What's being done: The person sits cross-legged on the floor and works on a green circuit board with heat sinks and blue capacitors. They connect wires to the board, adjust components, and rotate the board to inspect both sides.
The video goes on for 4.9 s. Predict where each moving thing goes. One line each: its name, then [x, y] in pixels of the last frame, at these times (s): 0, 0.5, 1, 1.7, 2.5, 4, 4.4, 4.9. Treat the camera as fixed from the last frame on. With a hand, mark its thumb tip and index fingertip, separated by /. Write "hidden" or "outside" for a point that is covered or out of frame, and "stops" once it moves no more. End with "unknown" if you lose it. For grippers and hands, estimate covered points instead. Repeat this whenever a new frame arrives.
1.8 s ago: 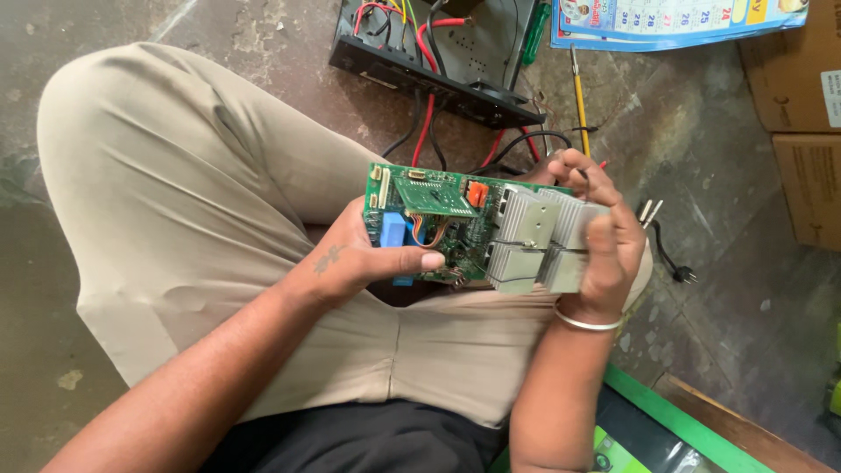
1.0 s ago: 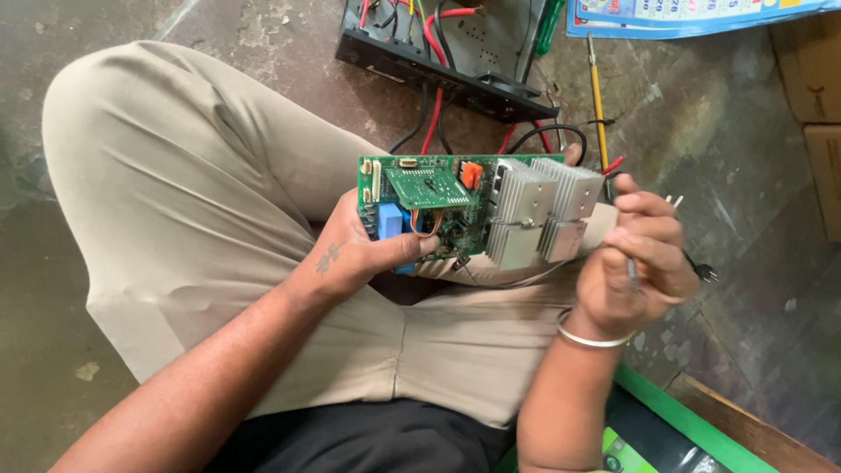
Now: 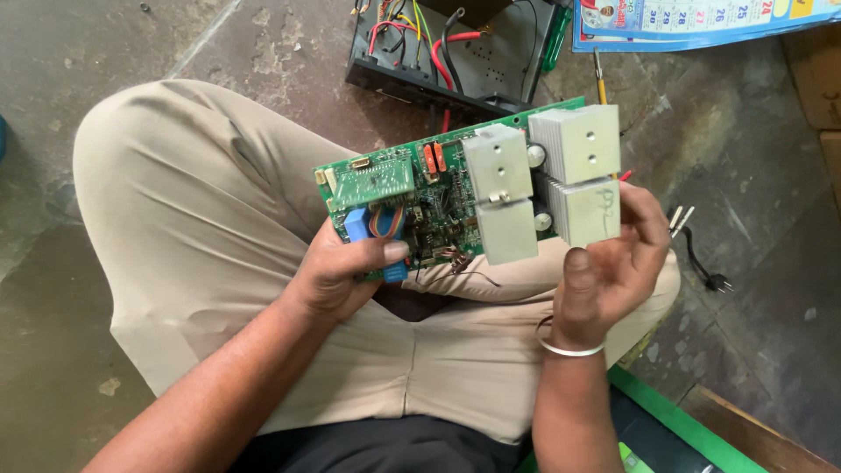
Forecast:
green circuit board with heat sinks: [463, 191] [472, 206] [474, 210] [472, 232] [468, 287] [573, 315] [585, 333] [603, 321]
left hand: [390, 252]/[405, 193] [388, 213]/[424, 187] [372, 191]/[420, 180] [365, 180]/[434, 184] [370, 186]/[415, 217] [486, 446]/[501, 362] [482, 449]/[502, 386] [489, 381]/[504, 308]
right hand: [574, 261]/[619, 210] [527, 246]/[574, 215] [522, 263]/[585, 215] [535, 271]/[632, 234] [631, 273]/[626, 194] [608, 243]/[590, 183] [636, 252]/[600, 190] [553, 234]/[525, 191]

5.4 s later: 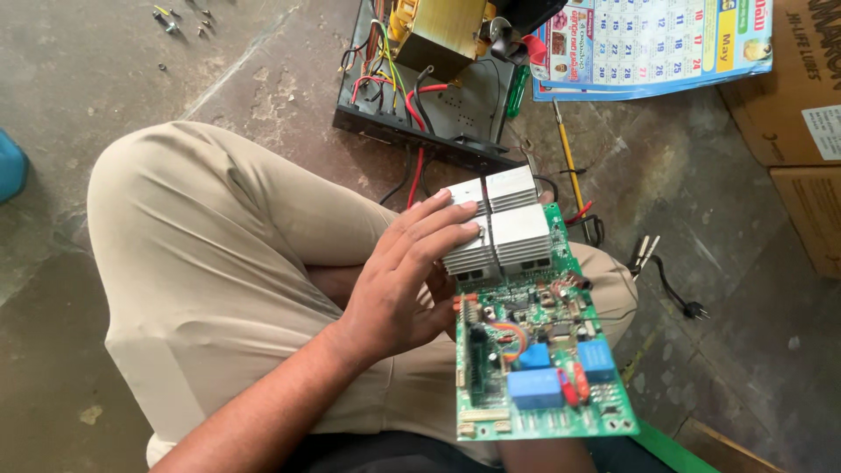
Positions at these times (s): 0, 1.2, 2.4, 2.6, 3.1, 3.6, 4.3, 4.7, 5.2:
green circuit board with heat sinks: [532, 313] [506, 296] [427, 167] [418, 166] [384, 146] [256, 68] [587, 251] [518, 243] [541, 152]
left hand: [467, 291]/[469, 225] [467, 306]/[468, 268] [392, 193]/[397, 160] [386, 189]/[396, 164] [341, 180]/[353, 142] [248, 157]/[266, 111] [475, 236]/[457, 182] [455, 231]/[448, 169] [466, 250]/[419, 169]
right hand: [494, 260]/[490, 223] [514, 261]/[519, 209] [456, 244]/[435, 232] [453, 245]/[434, 233] [436, 260]/[421, 239] [425, 273]/[415, 246] [630, 243]/[565, 173] [567, 226]/[535, 181] [542, 182]/[563, 133]

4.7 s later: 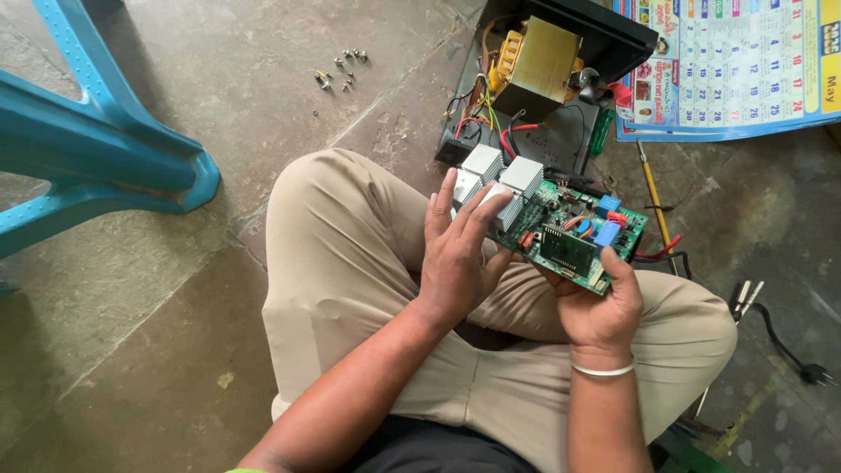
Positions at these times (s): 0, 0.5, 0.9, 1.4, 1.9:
green circuit board with heat sinks: [545, 217] [572, 164] [575, 147] [550, 143] [543, 157]
left hand: [509, 250]/[504, 192] [517, 265]/[480, 192] [511, 271]/[486, 212] [502, 250]/[496, 212] [465, 218]/[474, 219]
right hand: [614, 251]/[585, 213] [591, 212]/[612, 171] [533, 190]/[545, 157] [507, 180]/[498, 185] [458, 187]/[450, 193]

